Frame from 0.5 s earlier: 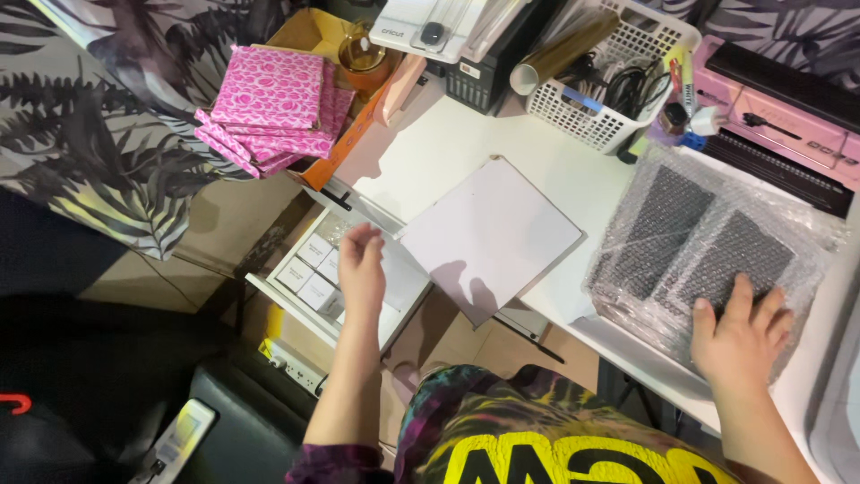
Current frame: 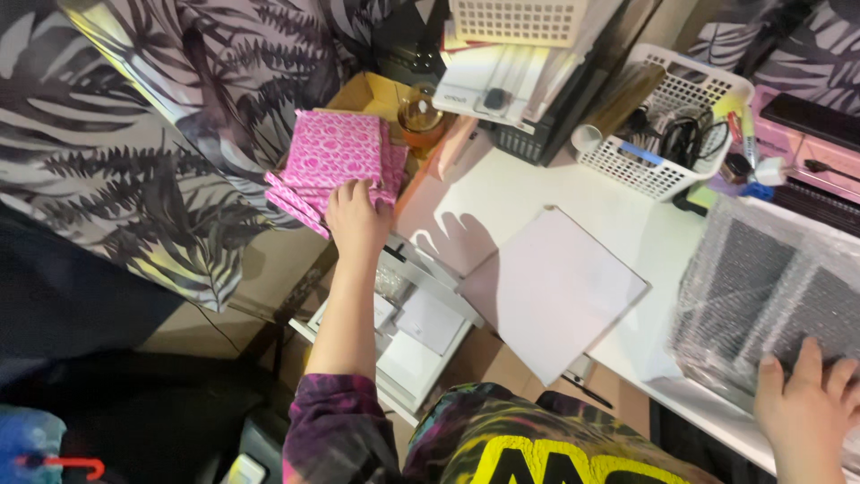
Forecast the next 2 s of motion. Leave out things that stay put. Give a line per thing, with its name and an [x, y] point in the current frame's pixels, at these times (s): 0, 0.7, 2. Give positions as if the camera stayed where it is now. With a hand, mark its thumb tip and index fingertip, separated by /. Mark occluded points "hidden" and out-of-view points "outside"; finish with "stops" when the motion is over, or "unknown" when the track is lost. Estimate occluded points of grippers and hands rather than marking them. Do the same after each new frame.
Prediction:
pink patterned notebook cover: [335, 149] [303, 124] [517, 220]
left hand: [380, 211]/[370, 189] [334, 168]/[319, 171] [471, 271]/[472, 268]
right hand: [766, 368]/[811, 347] [556, 360]/[563, 335] [601, 332]/[619, 291]

